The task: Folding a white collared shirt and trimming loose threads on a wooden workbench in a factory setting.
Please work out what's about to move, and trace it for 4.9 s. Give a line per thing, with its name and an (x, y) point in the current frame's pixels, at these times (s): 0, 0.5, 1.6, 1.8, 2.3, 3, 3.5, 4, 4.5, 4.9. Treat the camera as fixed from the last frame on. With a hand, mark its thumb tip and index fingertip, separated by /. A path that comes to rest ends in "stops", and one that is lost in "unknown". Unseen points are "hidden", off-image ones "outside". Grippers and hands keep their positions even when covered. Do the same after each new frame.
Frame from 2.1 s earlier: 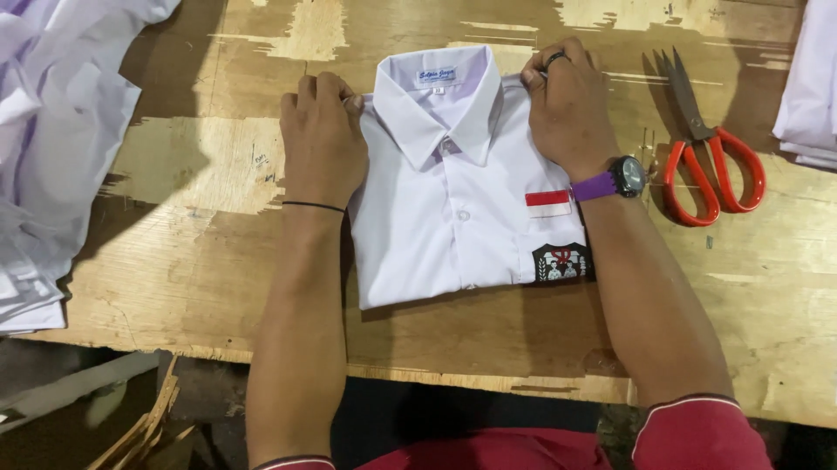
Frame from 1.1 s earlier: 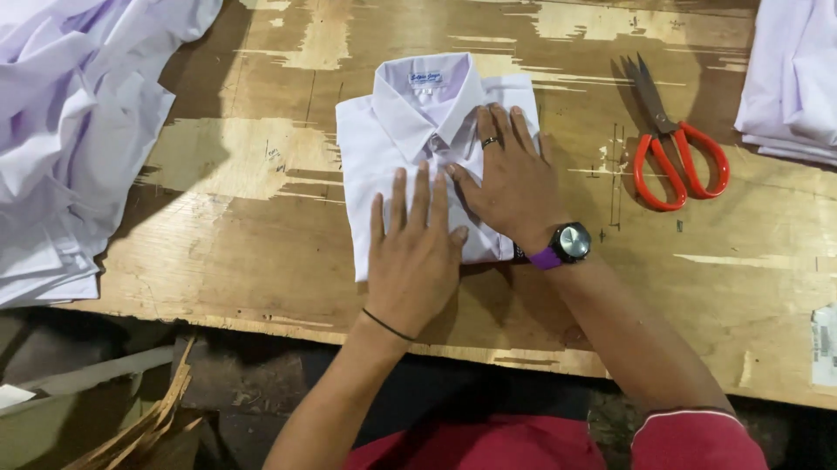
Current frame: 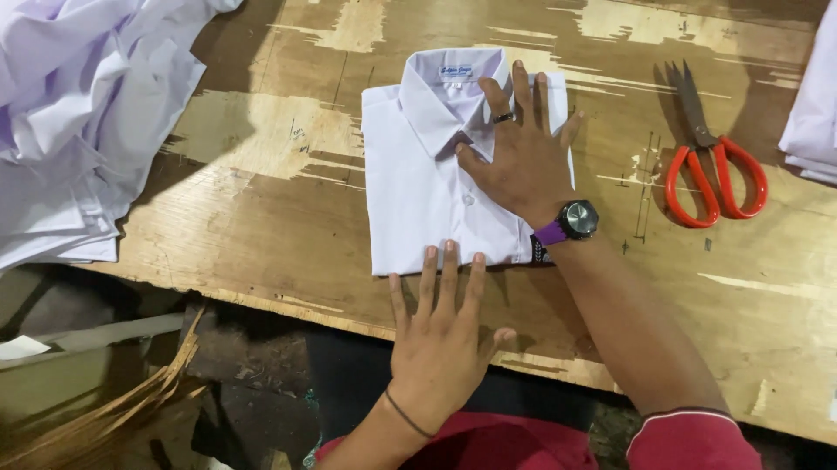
red-handled scissors: (704, 140) (704, 140) (704, 140) (704, 140) (703, 140) (593, 199) (557, 211) (550, 213) (571, 204) (567, 211)
left hand: (513, 328)/(481, 256) (519, 312)/(501, 246) (458, 196)/(467, 189) (465, 191)/(471, 190) (454, 184)/(461, 191) (456, 186)/(461, 187) (458, 185)/(462, 189) (456, 183)/(461, 189) (451, 167)/(455, 170) (460, 189)/(467, 188)
right hand: (462, 147)/(482, 81) (515, 196)/(522, 145) (529, 186)/(531, 153) (690, 144)/(695, 130) (689, 171)/(712, 163) (623, 234)/(619, 178) (580, 238)/(573, 192) (576, 242)/(564, 194) (599, 236)/(592, 184) (589, 239)/(579, 186)

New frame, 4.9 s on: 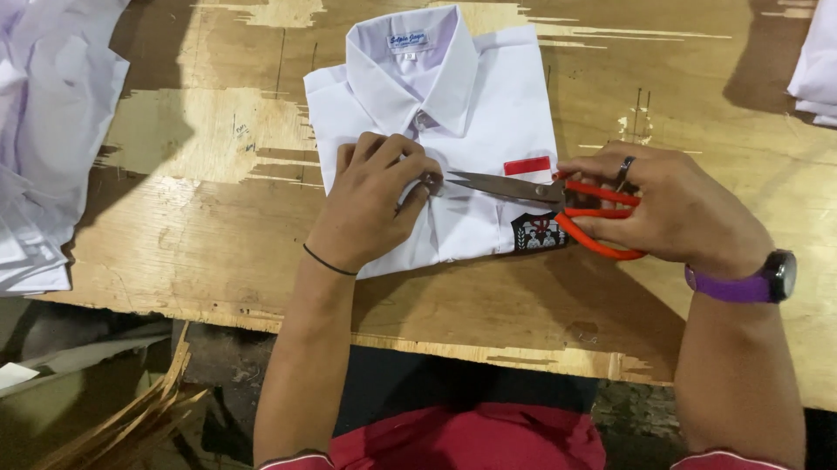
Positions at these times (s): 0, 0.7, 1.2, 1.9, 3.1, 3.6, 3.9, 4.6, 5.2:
red-handled scissors: (549, 195) (536, 197) (532, 197) (531, 196) (682, 95) stops
left hand: (426, 183)/(433, 181) (426, 175)/(427, 179) (425, 176)/(430, 181) (421, 174)/(430, 180) (363, 259)/(290, 203) (401, 260)/(382, 204) (348, 226)/(345, 202) (253, 271)/(272, 268) (349, 303)/(320, 271)
right hand: (575, 225)/(561, 166) (563, 225)/(550, 174) (562, 225)/(547, 173) (559, 226)/(544, 176) (675, 123)/(701, 96) (668, 129)/(699, 97) (677, 126)/(698, 99) (676, 128)/(698, 96) (632, 131)/(640, 102)

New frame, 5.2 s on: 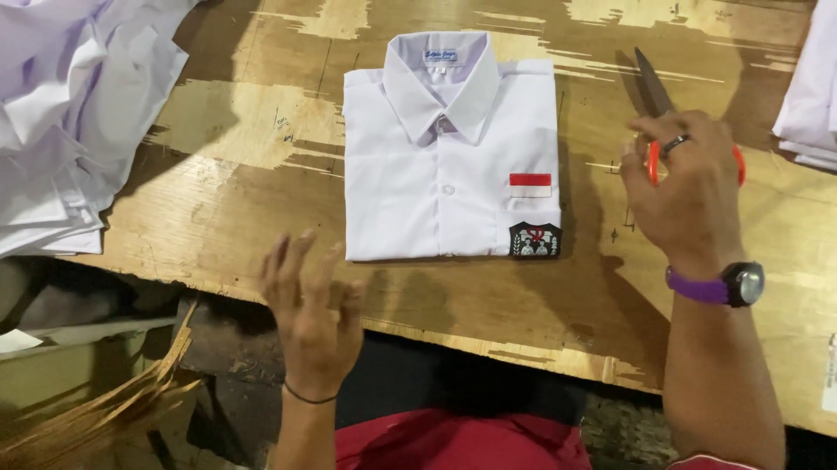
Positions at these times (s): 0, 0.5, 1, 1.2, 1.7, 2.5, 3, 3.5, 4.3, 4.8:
white collared shirt with flag patch: (450, 158) (450, 158) (448, 155) (449, 161) (452, 183) (449, 189) (452, 184) (449, 183) (455, 190) (447, 183)
left hand: (363, 277)/(340, 245) (421, 240)/(437, 241) (424, 239)/(441, 229) (421, 251)/(440, 234) (349, 161)/(337, 137) (410, 77)/(392, 57) (403, 88)/(408, 73) (397, 90)/(393, 79) (373, 107)/(389, 89) (380, 80)/(404, 88)
right hand: (627, 147)/(635, 122) (478, 267)/(474, 240) (490, 238)/(478, 235) (463, 260)/(452, 237) (468, 277)/(464, 266) (469, 215)/(459, 195) (409, 161)/(417, 126) (412, 132)/(437, 112) (456, 76)/(444, 73) (456, 64)/(441, 68)

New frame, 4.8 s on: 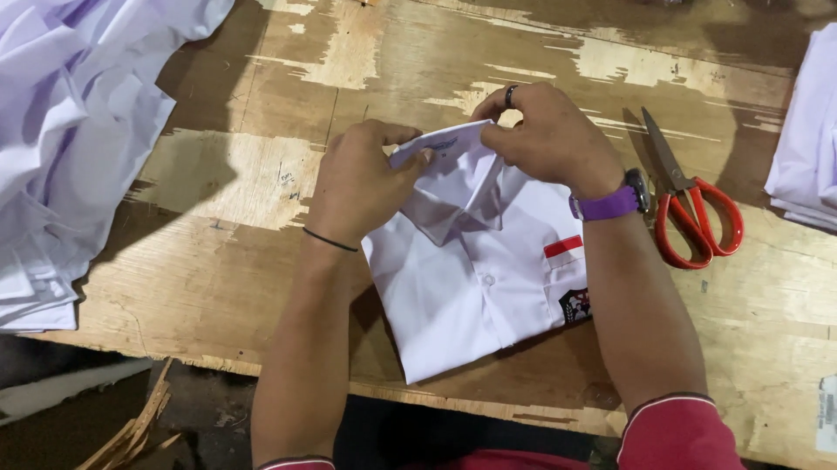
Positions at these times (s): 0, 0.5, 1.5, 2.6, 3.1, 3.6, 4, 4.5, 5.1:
left hand: (418, 153)/(440, 160) (431, 179)/(425, 155) (419, 189)/(408, 154) (439, 174)/(437, 150) (428, 175)/(426, 151) (423, 177)/(420, 154) (426, 161)/(416, 148) (429, 160)/(417, 151) (431, 190)/(426, 150)
right hand: (493, 135)/(473, 134) (486, 143)/(480, 136) (476, 165)/(477, 144) (464, 172)/(482, 144) (457, 159)/(471, 137) (461, 152)/(483, 138) (472, 146)/(481, 136) (464, 141)/(467, 132) (471, 156)/(465, 119)

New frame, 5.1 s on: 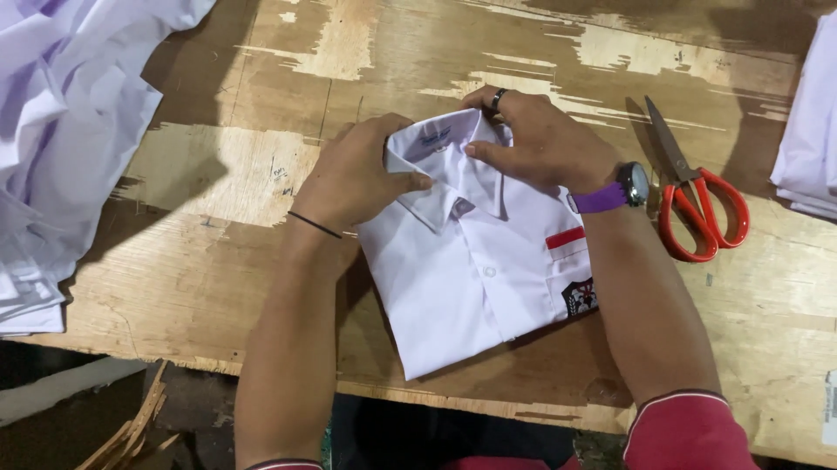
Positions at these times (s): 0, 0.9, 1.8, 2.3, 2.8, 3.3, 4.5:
white collared shirt with flag patch: (480, 243) (480, 243) (481, 244) (458, 223) (568, 167) (508, 246) (502, 246)
left hand: (427, 184)/(422, 143) (424, 178)/(401, 136) (370, 192)/(365, 182) (358, 128)/(360, 127) (381, 173)/(384, 164) (447, 372)/(458, 334) (495, 190)/(477, 135)
right hand: (469, 149)/(462, 110) (452, 126)/(462, 132) (540, 123)/(555, 116) (542, 135)/(554, 128) (734, 171)/(776, 149) (602, 363)/(597, 321) (493, 206)/(504, 149)

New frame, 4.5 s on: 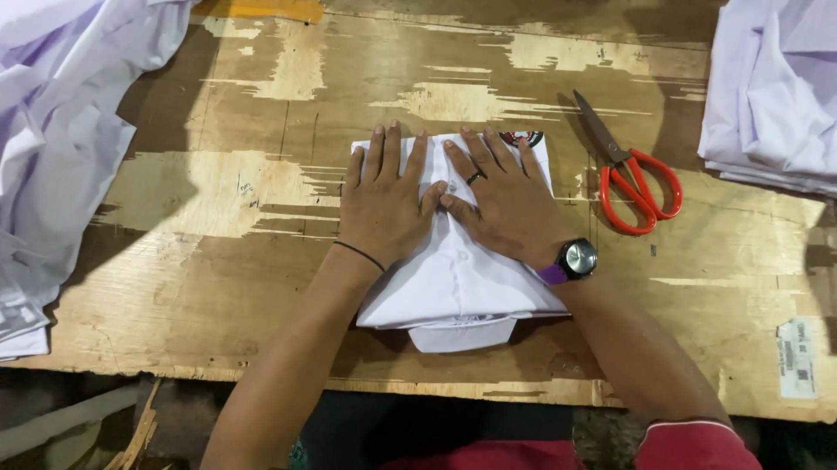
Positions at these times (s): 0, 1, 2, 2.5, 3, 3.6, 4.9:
white collared shirt with flag patch: (456, 235) (463, 236) (516, 119) (460, 238) (460, 236) (461, 231) (468, 234)
left hand: (443, 184)/(422, 137) (458, 179)/(448, 131) (377, 106)/(374, 98) (399, 346)/(409, 345) (442, 335)/(414, 271) (355, 160)/(361, 150) (355, 193)/(368, 158)
right hand: (442, 199)/(448, 147) (521, 147)/(512, 119) (673, 107)/(675, 77) (534, 334)/(533, 318) (449, 345)/(442, 282) (541, 143)/(542, 136) (559, 137)/(562, 130)

